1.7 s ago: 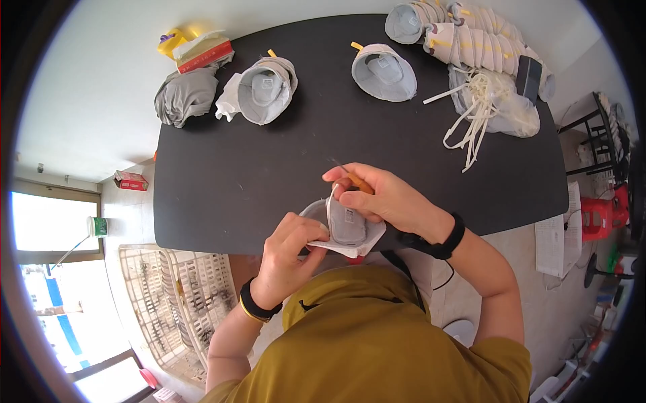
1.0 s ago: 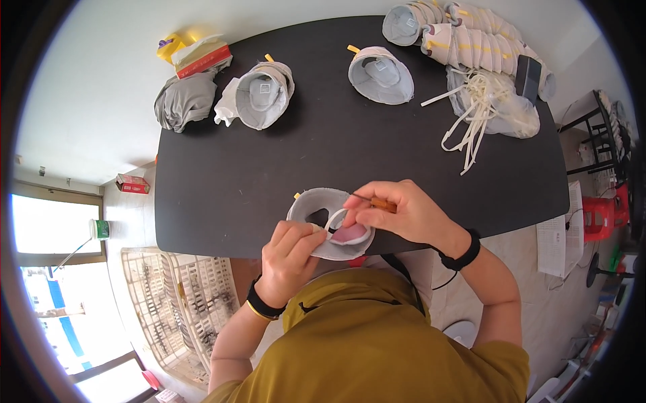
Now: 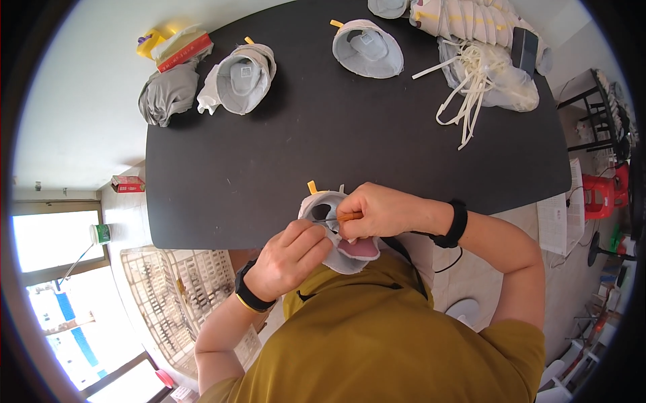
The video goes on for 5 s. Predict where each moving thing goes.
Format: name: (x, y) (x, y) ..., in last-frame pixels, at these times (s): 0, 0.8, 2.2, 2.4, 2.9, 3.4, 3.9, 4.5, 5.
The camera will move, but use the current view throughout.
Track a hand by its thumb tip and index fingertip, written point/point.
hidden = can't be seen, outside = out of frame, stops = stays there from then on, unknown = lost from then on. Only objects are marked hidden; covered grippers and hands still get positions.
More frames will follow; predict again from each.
pink and white shoe upper with lace: (335, 227) (327, 215) (303, 202) (302, 202) (306, 213) (300, 213) (299, 212) (321, 235) (321, 226)
lacing hook with orange and green handle: (349, 217) hidden (344, 220) (341, 220) (340, 227) (330, 228) (331, 237) (345, 243) (353, 232)
left hand: (316, 252)/(326, 238) (311, 247)/(320, 229) (297, 220)/(304, 206) (297, 224)/(302, 206) (302, 238)/(304, 218) (302, 241)/(300, 222) (297, 241)/(294, 223) (318, 250)/(320, 216) (315, 239)/(312, 228)
right hand: (344, 233)/(350, 239) (340, 191)/(349, 196) (333, 219)/(325, 208) (326, 218)/(319, 207) (318, 230)/(316, 229) (316, 225)/(319, 219) (312, 242)/(313, 228) (352, 253)/(335, 238) (338, 239)/(339, 232)

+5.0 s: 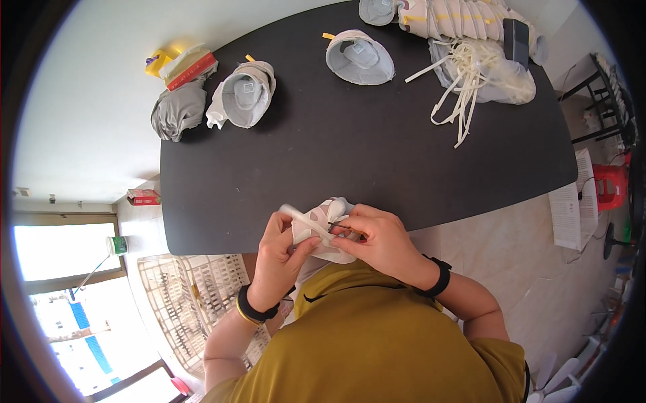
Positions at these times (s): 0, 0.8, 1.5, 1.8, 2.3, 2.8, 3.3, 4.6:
pink and white shoe upper with lace: (323, 228) (307, 245) (310, 230) (301, 219) (310, 218) (306, 218) (304, 216) (287, 192)
lacing hook with orange and green handle: (353, 233) (349, 241) (332, 220) (333, 227) (334, 238) (331, 239) (326, 239) hidden
left hand: (317, 241)/(315, 231) (295, 251)/(297, 241) (312, 251)/(317, 234) (298, 234)/(299, 222) (304, 239)/(305, 219) (303, 237)/(302, 220) (302, 238)/(297, 220) (286, 208)/(283, 208)
right hand: (338, 240)/(340, 233) (328, 248)/(330, 236) (319, 223)/(318, 210) (322, 241)/(319, 232) (320, 243)/(327, 240) (319, 244)/(326, 240) (325, 243)/(329, 241) (298, 213)/(305, 224)

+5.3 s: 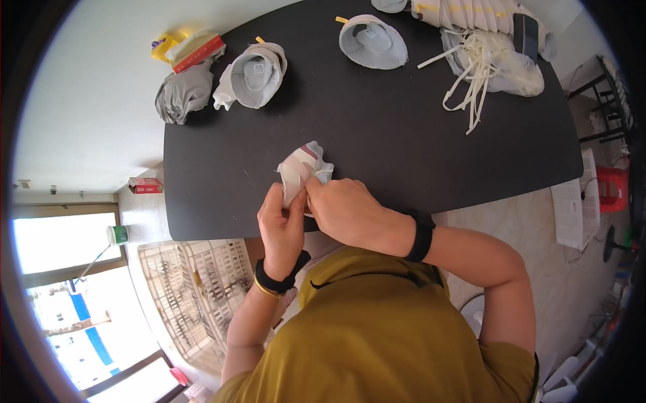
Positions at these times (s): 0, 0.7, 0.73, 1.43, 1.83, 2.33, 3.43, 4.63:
pink and white shoe upper with lace: (303, 172) (296, 194) (299, 194) (324, 197) (326, 197) (323, 192) (318, 192) (316, 188)
lacing hook with orange and green handle: hidden (319, 181) (322, 180) (335, 147) (337, 166) (329, 152) hidden hidden
left hand: (300, 191)/(294, 197) (298, 227)/(307, 214) (299, 229)/(308, 217) (301, 218)/(304, 209) (301, 209)/(312, 199) (298, 198)/(299, 185) (315, 195)/(313, 185) (318, 199)/(315, 190)
right hand: (310, 200)/(319, 199) (316, 191)/(306, 180) (317, 196)/(309, 186) (314, 144)/(318, 148) (317, 188)/(322, 187) (310, 161)/(318, 162) (327, 195)/(326, 185) (331, 215)/(332, 200)

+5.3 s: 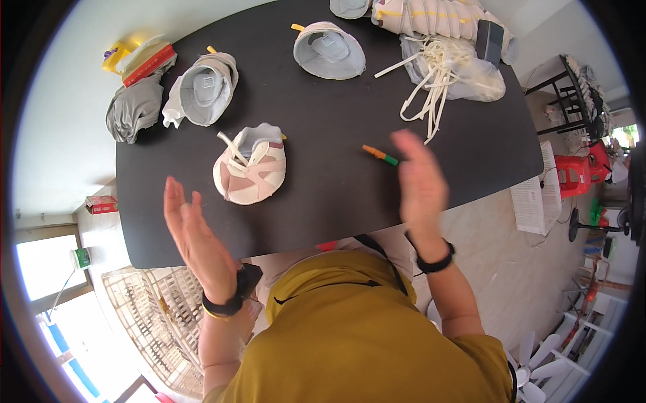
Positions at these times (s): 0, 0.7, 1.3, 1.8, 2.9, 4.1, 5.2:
pink and white shoe upper with lace: (250, 166) (250, 166) (250, 166) (250, 166) (271, 182) (273, 210) (285, 207)
left hand: (180, 208)/(171, 181) (299, 146)/(333, 106) (202, 214)/(203, 200) (216, 209)/(211, 196) (256, 188)/(231, 165) (263, 211)/(264, 197) (280, 221)/(281, 200)
right hand: (407, 161)/(405, 140) (344, 282)/(331, 213) (433, 185)/(428, 174) (374, 244)/(355, 236) (282, 219)/(273, 193) (283, 217)/(285, 212) (294, 221)/(299, 219)

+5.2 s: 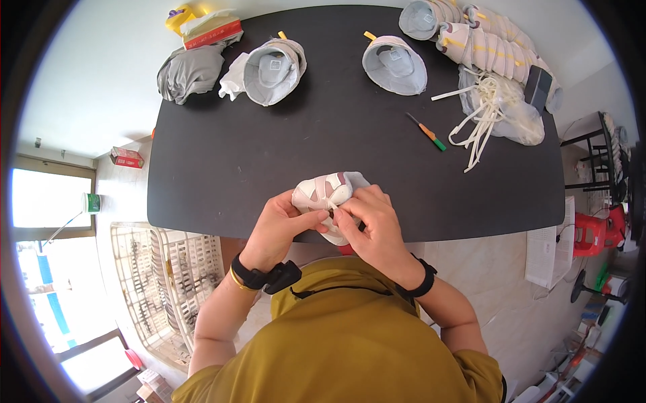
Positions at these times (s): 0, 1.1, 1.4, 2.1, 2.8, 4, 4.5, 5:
pink and white shoe upper with lace: (329, 201) (329, 201) (320, 199) (306, 191) (323, 199) (330, 201) (333, 201) (335, 202)
lacing hook with orange and green handle: (426, 131) (426, 131) (426, 131) (426, 131) (426, 131) (352, 220) stops
left hand: (321, 214)/(326, 194) (329, 206)/(328, 190) (317, 201)/(315, 185) (298, 189)/(299, 177) (316, 201)/(316, 184) (328, 209)/(324, 193) (327, 212)/(326, 197) (328, 212)/(330, 203)
right hand: (335, 217)/(340, 216) (339, 215)/(343, 214) (395, 255)/(395, 243) (371, 348)/(363, 338) (435, 152)/(434, 133) (356, 225)/(349, 213) (359, 224)/(351, 212) (360, 229)/(349, 210)

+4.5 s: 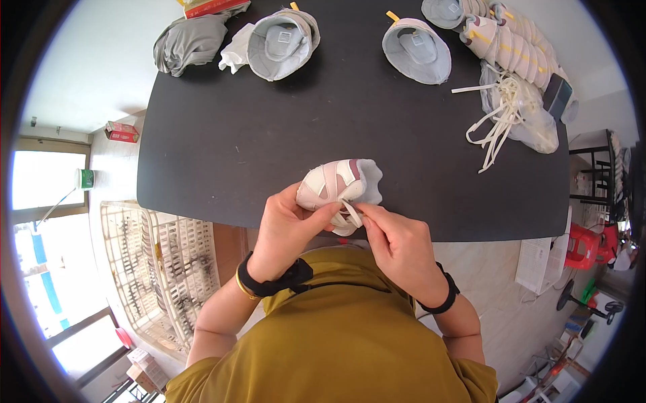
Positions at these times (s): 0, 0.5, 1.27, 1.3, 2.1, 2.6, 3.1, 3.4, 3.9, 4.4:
pink and white shoe upper with lace: (340, 191) (343, 193) (340, 195) (340, 195) (325, 179) (314, 173) (282, 154) (338, 192) (349, 220) (375, 228)
lacing hook with orange and green handle: (361, 214) (362, 215) (356, 217) (356, 218) hidden hidden hidden (431, 220) (384, 218) hidden
left hand: (334, 204)/(333, 187) (334, 204)/(336, 194) (333, 204)/(334, 192) (333, 204)/(334, 192) (313, 198)/(315, 191) (304, 187)/(301, 174) (274, 164)/(267, 148) (319, 200)/(326, 181) (346, 214)/(348, 197) (369, 240)/(373, 221)
right hand: (368, 220)/(360, 205) (367, 224)/(358, 203) (363, 227)/(354, 207) (363, 227)/(354, 207) (329, 222)/(330, 233) (325, 204)/(320, 218) (313, 221)/(310, 206) (413, 221)/(410, 212) (367, 219)/(364, 209) (395, 213)/(395, 207)

